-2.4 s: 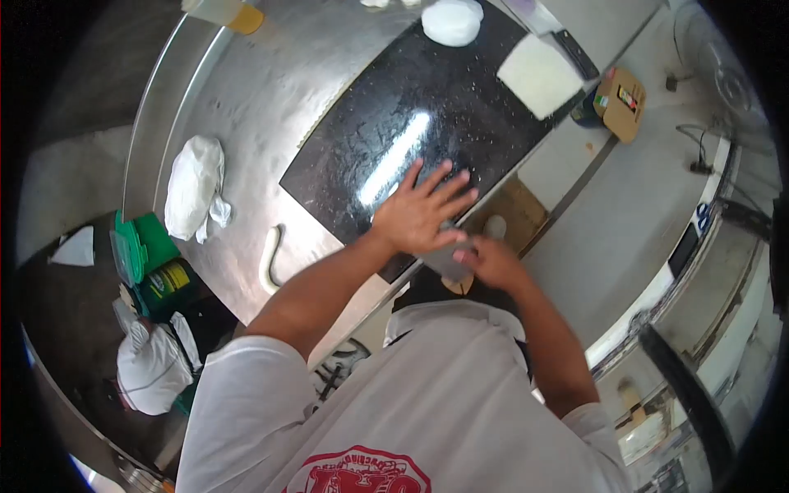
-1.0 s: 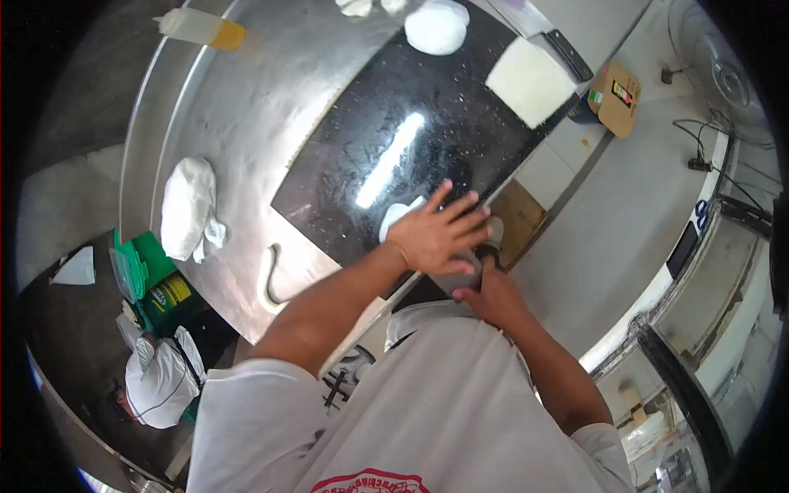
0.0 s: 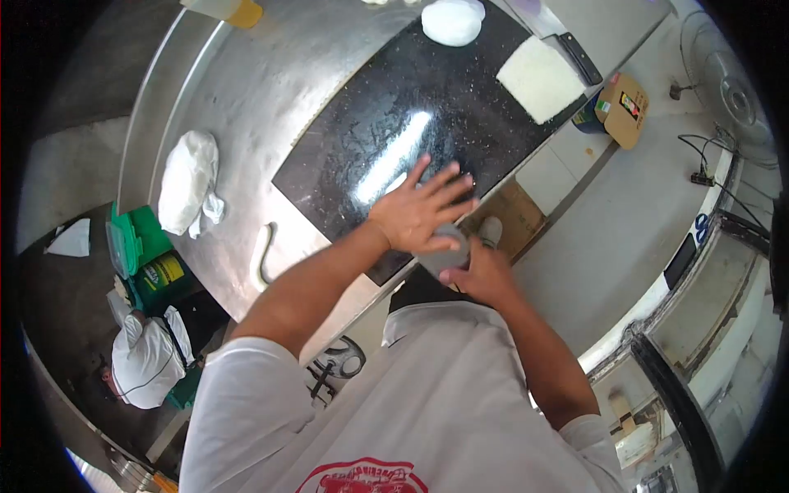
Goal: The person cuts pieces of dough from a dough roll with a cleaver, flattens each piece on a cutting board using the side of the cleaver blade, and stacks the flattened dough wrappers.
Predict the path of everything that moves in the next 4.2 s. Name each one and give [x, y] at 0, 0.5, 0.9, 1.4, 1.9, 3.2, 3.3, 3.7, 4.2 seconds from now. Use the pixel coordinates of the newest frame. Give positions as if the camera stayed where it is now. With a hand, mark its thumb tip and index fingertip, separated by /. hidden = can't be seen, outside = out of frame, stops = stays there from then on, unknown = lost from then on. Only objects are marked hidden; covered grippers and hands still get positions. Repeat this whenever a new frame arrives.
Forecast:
green-handled cleaver: [441, 249] [440, 197] [401, 252] [506, 215] [599, 147] [399, 308] [440, 294] [574, 103] [428, 260]
round dough wrapper: [406, 205] [406, 205] [411, 225] [519, 209] [454, 27] hidden hidden hidden hidden
left hand: [454, 247]/[471, 202] [388, 159]/[379, 126] [389, 234]/[386, 206] [523, 196]/[526, 181] [428, 92]/[417, 80] [291, 296]/[294, 301] [347, 275]/[342, 283] [456, 212]/[448, 168] [454, 239]/[465, 197]
right hand: [446, 268]/[462, 238] [433, 241]/[460, 227] [412, 269]/[427, 247] [524, 247]/[528, 228] [605, 195]/[600, 196] [434, 320]/[438, 307] [472, 315]/[480, 304] [568, 138]/[561, 140] [447, 258]/[452, 241]

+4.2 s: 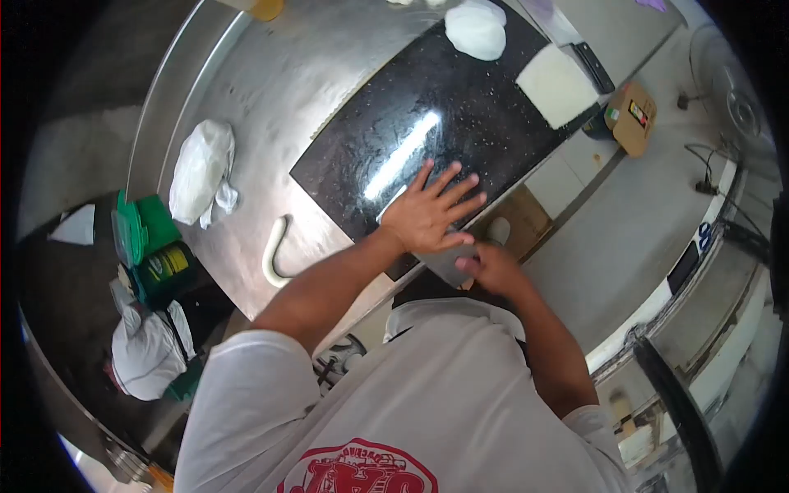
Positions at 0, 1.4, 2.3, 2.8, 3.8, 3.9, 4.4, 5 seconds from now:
green-handled cleaver: [444, 256] [473, 258] [497, 178] [421, 228] [577, 199] [577, 184] [607, 114] [359, 299]
round dough wrapper: hidden [426, 207] [426, 207] [413, 240] [615, 159] [567, 71] [484, 30] hidden
left hand: [470, 237]/[482, 196] [486, 258]/[506, 223] [494, 151]/[492, 99] [407, 231]/[404, 206] [605, 122]/[602, 108] [544, 44]/[539, 32] [434, 203]/[432, 196] [314, 303]/[303, 307]
right hand: [462, 255]/[466, 239] [475, 277]/[499, 247] [491, 220]/[516, 203] [428, 261]/[447, 244] [587, 223]/[594, 211] [591, 225]/[599, 215] [602, 154]/[595, 151] [395, 315]/[393, 308]

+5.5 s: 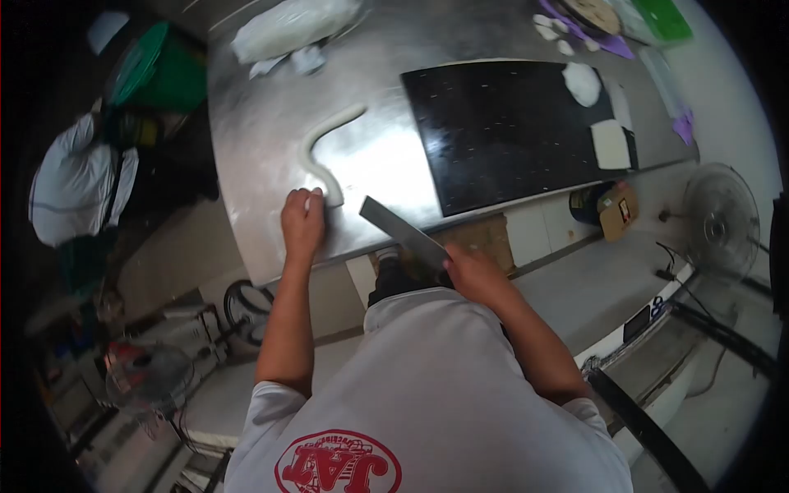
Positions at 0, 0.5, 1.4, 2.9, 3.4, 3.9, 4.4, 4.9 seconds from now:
green-handled cleaver: [411, 237] [648, 217] [506, 208] [511, 227] [507, 222] [532, 185] [501, 195] [567, 207]
round dough wrapper: [306, 202] hidden hidden [505, 160] [505, 160] [505, 160] [502, 186] [574, 204]
left hand: [318, 193]/[319, 198] [531, 195]/[538, 160] [533, 199]/[553, 178] [528, 224]/[543, 201] [521, 216]/[540, 192] [546, 145]/[558, 116] [505, 178]/[508, 171] [574, 196]/[580, 187]
right hand: [446, 266]/[453, 256] [640, 233]/[629, 227] [512, 225]/[513, 207] [509, 251]/[519, 238] [508, 238]/[515, 220] [513, 209]/[530, 207] [500, 225]/[511, 221] [574, 231]/[575, 227]

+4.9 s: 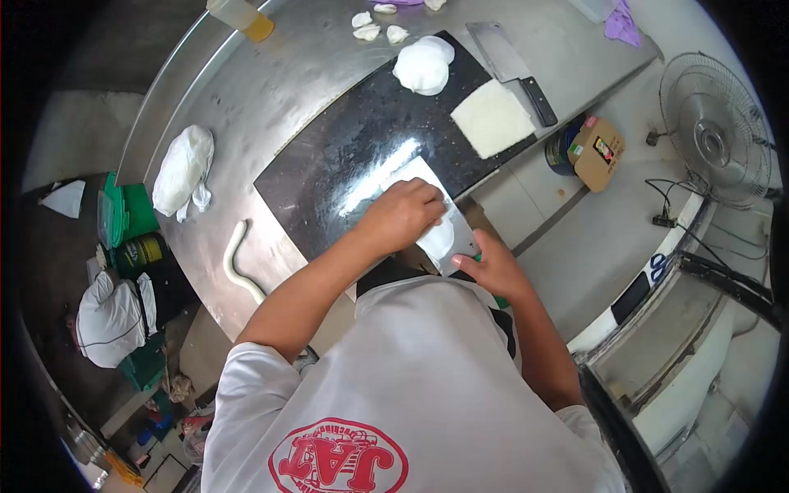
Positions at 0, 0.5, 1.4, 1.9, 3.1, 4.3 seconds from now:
green-handled cleaver: [444, 230] [479, 207] [512, 137] [320, 267] [494, 144] [383, 266]
long dough roll: [228, 265] [228, 265] [228, 265] [215, 281] [229, 249] [229, 249]
round dough wrapper: [435, 234] [481, 220] [404, 84] hidden hidden hidden
left hand: [436, 224]/[441, 209] [486, 209]/[486, 202] [339, 230]/[338, 220] [265, 297]/[257, 301] [405, 224]/[403, 183] [391, 260]/[418, 230]
right hand: [455, 259]/[467, 245] [496, 242]/[504, 232] [505, 173]/[503, 176] [344, 291]/[344, 282] [497, 170]/[493, 175] [385, 290]/[408, 263]

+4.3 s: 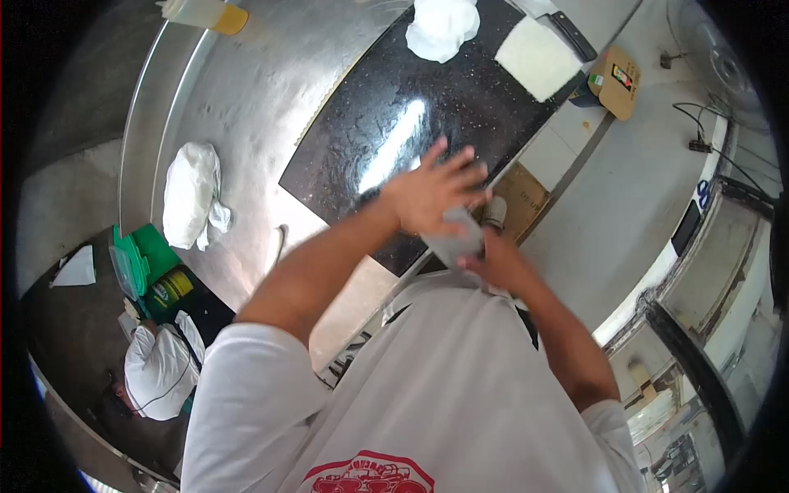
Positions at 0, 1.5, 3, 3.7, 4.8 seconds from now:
green-handled cleaver: [454, 239] [487, 149] [539, 84] [332, 318] [538, 86]
long dough roll: [274, 246] [274, 246] [274, 246] [260, 301] [270, 268]
left hand: [464, 232]/[486, 193] [441, 113]/[421, 72] [421, 189]/[411, 179] [317, 310]/[307, 313] [467, 194]/[453, 147]
right hand: [460, 264]/[476, 230] [495, 195]/[515, 178] [551, 114]/[547, 121] [358, 316]/[353, 313] [550, 111]/[543, 116]

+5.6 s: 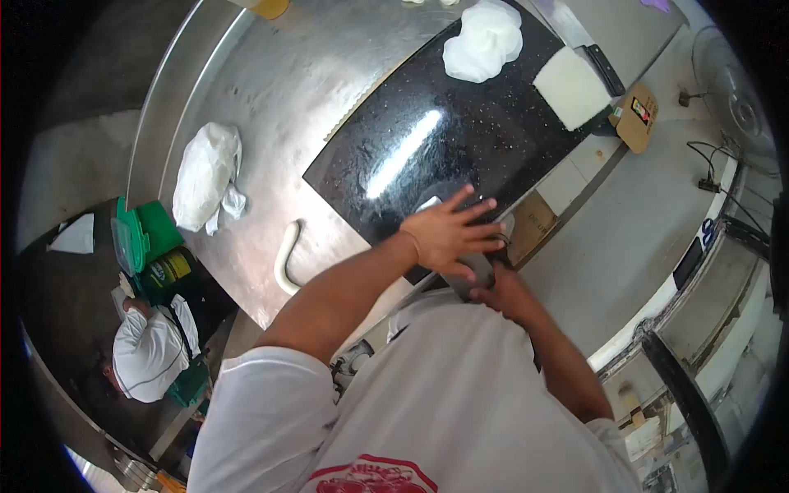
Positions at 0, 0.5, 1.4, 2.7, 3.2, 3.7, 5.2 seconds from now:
green-handled cleaver: [467, 274] [476, 271] [485, 264] [437, 240] [478, 228] [533, 170] [462, 183]
stack of dough wrappers: [485, 39] [485, 39] [485, 39] [485, 39] [485, 39] [485, 39] [413, 55]
round dough wrapper: hidden [428, 209] [428, 209] [440, 215] [487, 224] [462, 63] hidden
left hand: [474, 267]/[501, 230] [478, 274]/[505, 240] [495, 255]/[512, 214] [417, 212]/[417, 180] [484, 208]/[489, 186] [448, 31]/[435, 21] [409, 81]/[385, 60]
right hand: [472, 288]/[483, 261] [473, 280]/[497, 255] [487, 278]/[499, 246] [441, 261]/[462, 246] [501, 257]/[506, 236] [568, 205]/[578, 191] [496, 199]/[508, 179]

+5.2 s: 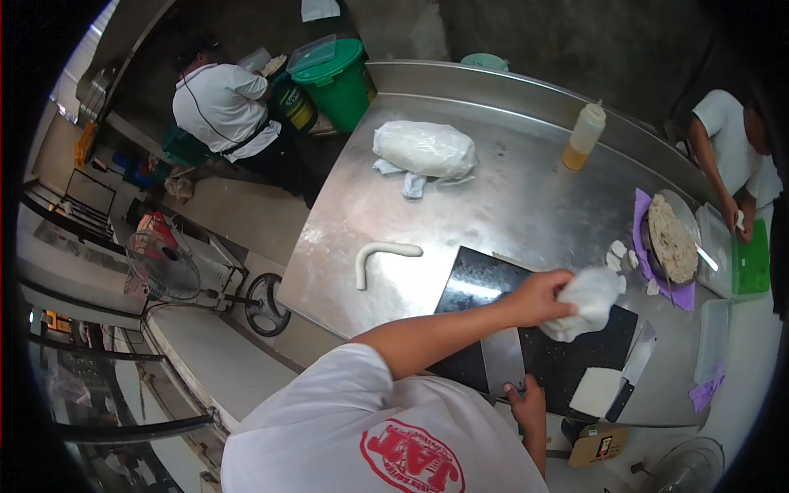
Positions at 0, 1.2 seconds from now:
green-handled cleaver: [503, 361] [482, 338]
left hand: [571, 311]/[576, 289] [373, 217]/[370, 196]
right hand: [505, 388]/[519, 387] [468, 360]/[475, 368]

